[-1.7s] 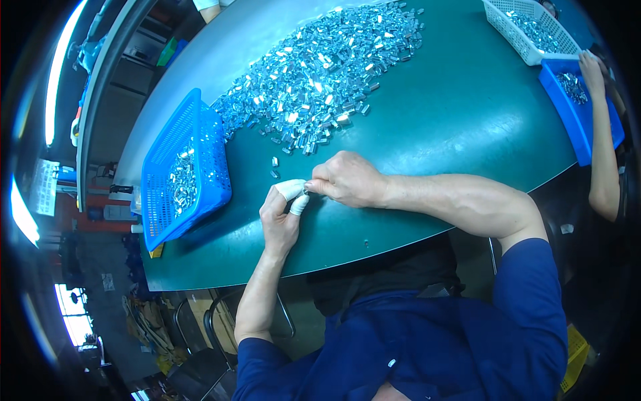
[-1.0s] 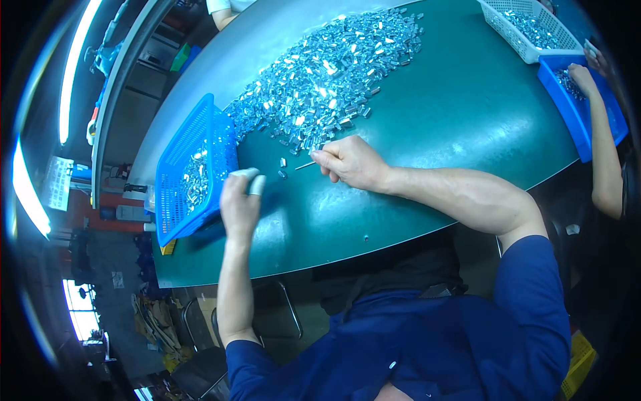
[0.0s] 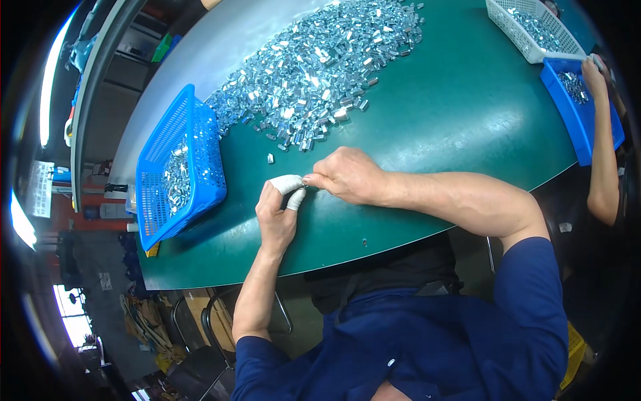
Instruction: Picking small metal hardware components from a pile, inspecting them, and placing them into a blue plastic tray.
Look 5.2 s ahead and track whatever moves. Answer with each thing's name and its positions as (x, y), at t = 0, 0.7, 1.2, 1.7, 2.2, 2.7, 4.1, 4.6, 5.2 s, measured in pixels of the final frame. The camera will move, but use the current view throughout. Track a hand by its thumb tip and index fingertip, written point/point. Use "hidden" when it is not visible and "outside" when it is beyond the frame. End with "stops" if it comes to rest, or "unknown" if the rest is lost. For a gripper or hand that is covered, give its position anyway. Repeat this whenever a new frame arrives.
thin metal rod: (298, 165) (298, 153) (298, 160) (303, 168) (310, 173) (307, 173) (296, 154) (298, 156) (307, 167)
small silver metal sleeve: (270, 158) (270, 158) (274, 165) (295, 172) (304, 175) (302, 175) hidden hidden hidden
small silver metal sleeve: hidden hidden hidden hidden hidden hidden hidden (278, 154) (300, 169)
left hand: (302, 190)/(298, 181) (176, 179)/(168, 170) (268, 171)/(268, 162) (293, 179)/(290, 171) (303, 180)/(299, 171) (305, 182)/(301, 172) (265, 149)/(263, 134) (275, 160)/(272, 153) (298, 175)/(293, 167)
right hand: (305, 179)/(323, 182) (308, 143)/(322, 161) (307, 153)/(321, 165) (310, 168)/(319, 165) (313, 168)/(331, 177) (311, 168)/(322, 174) (310, 145)/(321, 156) (313, 150)/(321, 154) (314, 163)/(326, 162)

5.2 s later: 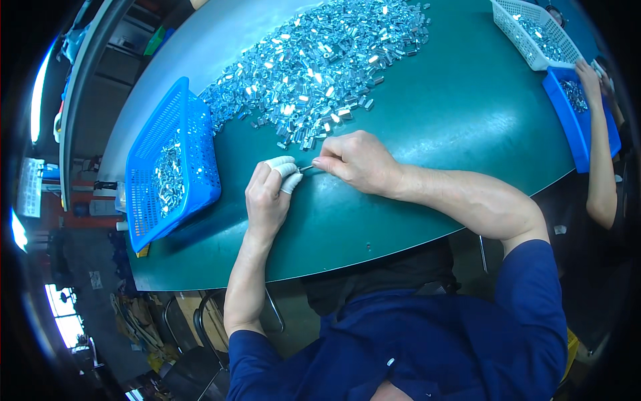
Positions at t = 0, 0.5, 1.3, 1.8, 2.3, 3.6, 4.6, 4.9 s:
thin metal rod: (307, 167) (313, 169) (307, 176) (302, 157) (304, 162) (313, 170) (298, 161) (303, 151)
small silver metal sleeve: hidden hidden hidden hidden hidden (305, 175) (264, 174) hidden
left hand: (297, 175)/(292, 167) (309, 179)/(302, 170) (296, 185)/(292, 179) (215, 145)/(206, 133) (265, 163)/(263, 148) (305, 186)/(302, 173) (268, 179)/(264, 171) (201, 156)/(194, 141)
right hand: (315, 163)/(328, 162) (312, 163)/(327, 170) (310, 163)/(323, 169) (314, 139)/(327, 157) (316, 146)/(327, 160) (312, 161)/(330, 172) (313, 148)/(326, 170) (315, 138)/(327, 160)

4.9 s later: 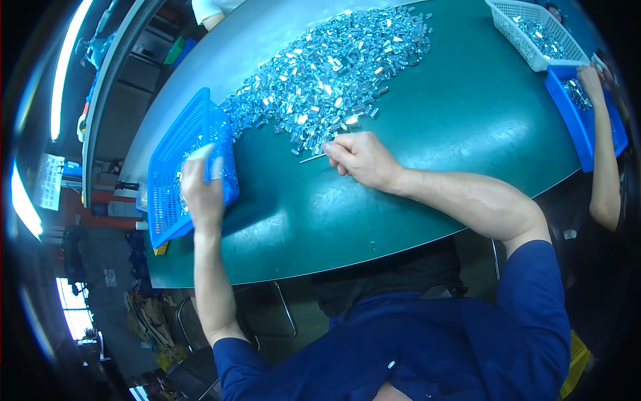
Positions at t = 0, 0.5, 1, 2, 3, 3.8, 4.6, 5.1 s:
thin metal rod: (314, 157) (316, 161) (311, 162) hidden (312, 177) (311, 163) (311, 172) hidden
small silver metal sleeve: hidden (288, 155) (299, 168) (318, 170) (301, 180) hidden hidden hidden
small silver metal sleeve: hidden hidden hidden hidden hidden hidden (297, 174) (319, 181)
left hand: (221, 160)/(215, 147) (282, 163)/(277, 155) (298, 177)/(294, 169) (316, 182)/(311, 174) (302, 185)/(296, 178) (263, 135)/(260, 126) (290, 188)/(289, 177) (316, 188)/(313, 177)
right hand: (324, 145)/(336, 166) (325, 152)/(336, 166) (326, 161)/(332, 164) (320, 166)/(330, 171) (318, 162)/(332, 182) (323, 152)/(335, 170) (323, 171)/(332, 171) (321, 173)/(335, 182)

